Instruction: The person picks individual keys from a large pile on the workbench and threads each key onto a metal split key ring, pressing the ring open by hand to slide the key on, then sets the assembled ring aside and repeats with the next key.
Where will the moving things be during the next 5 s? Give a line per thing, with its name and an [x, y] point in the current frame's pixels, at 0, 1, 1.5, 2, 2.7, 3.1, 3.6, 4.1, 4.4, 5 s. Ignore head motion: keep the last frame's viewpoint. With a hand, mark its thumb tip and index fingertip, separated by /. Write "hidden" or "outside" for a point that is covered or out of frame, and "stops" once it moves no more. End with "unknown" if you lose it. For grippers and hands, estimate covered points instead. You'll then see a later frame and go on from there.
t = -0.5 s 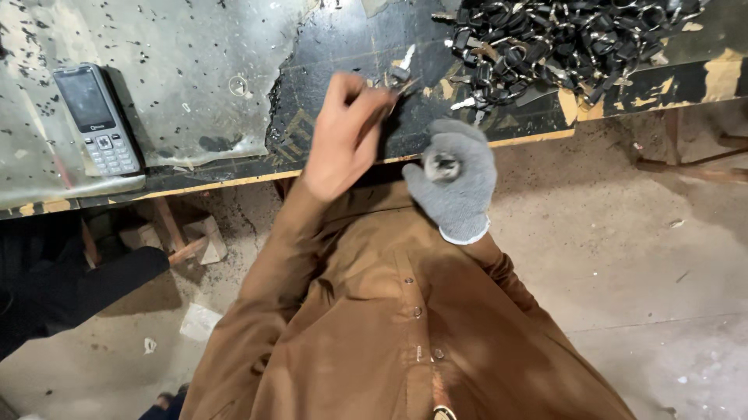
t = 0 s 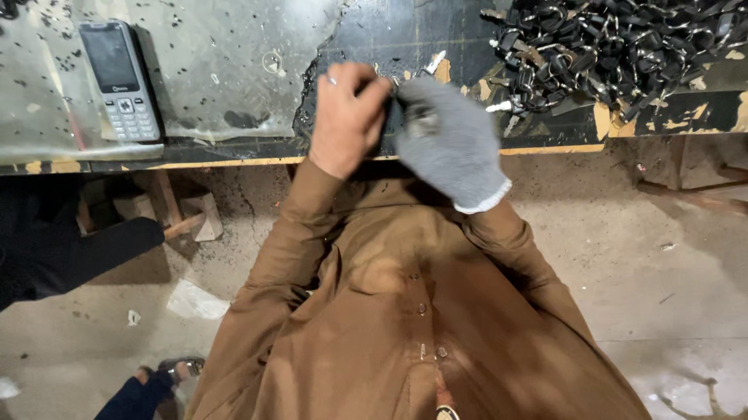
small cutter with tape-wrapped handle: [421, 119] [410, 105] [418, 108] [436, 126] [405, 105] [459, 116] [495, 118] [488, 89] [433, 109] [426, 100]
black-headed keys on a ring: [392, 89] [394, 85] [400, 78] [406, 84] [390, 78] [414, 103] hidden hidden hidden hidden
black-headed keys on a ring: [430, 70] [430, 70] [430, 70] [430, 70] [430, 70] [430, 70] [425, 74] [421, 78] [412, 79] [412, 73]
left hand: [375, 110]/[388, 84] [385, 111]/[396, 100] [392, 105]/[395, 93] [385, 107]/[406, 66] [382, 104]/[384, 95] [375, 96]/[394, 86] unknown
right hand: [403, 125]/[411, 94] [409, 117]/[411, 94] [409, 116]/[413, 100] [415, 129]/[422, 114] [397, 112]/[399, 89] [461, 117]/[473, 86] [461, 129]/[508, 83] [452, 88]/[484, 55] [424, 117]/[431, 87] [415, 105]/[423, 89]

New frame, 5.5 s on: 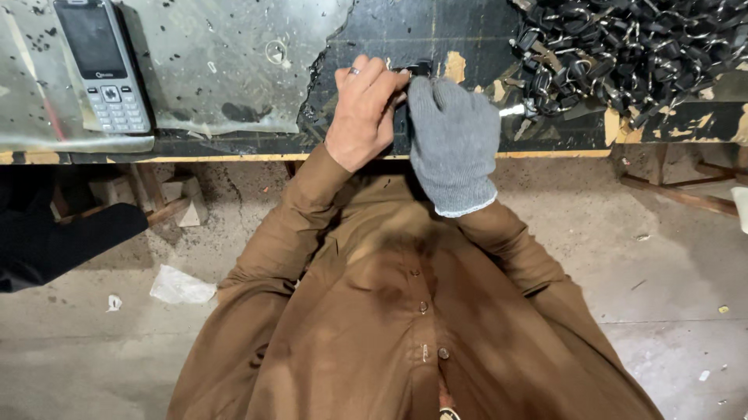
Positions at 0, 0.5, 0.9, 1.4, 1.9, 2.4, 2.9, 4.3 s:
small cutter with tape-wrapped handle: [453, 104] [467, 110] [468, 131] [437, 118] [433, 96] [430, 103] [427, 110] [482, 100]
black-headed keys on a ring: [414, 72] [404, 80] [429, 154] [418, 69] [413, 64] [407, 56] [409, 75] hidden
left hand: [391, 100]/[407, 79] [378, 108]/[399, 83] [429, 162]/[422, 146] [398, 95]/[401, 84] [395, 90]/[396, 79] [386, 87]/[392, 48] [367, 100]/[376, 78] unknown
right hand: [417, 110]/[418, 85] [455, 121]/[484, 57] [437, 140]/[465, 82] [430, 130]/[435, 108] [423, 102]/[426, 68] [414, 101]/[417, 68] [412, 116]/[415, 91] [460, 124]/[490, 57]

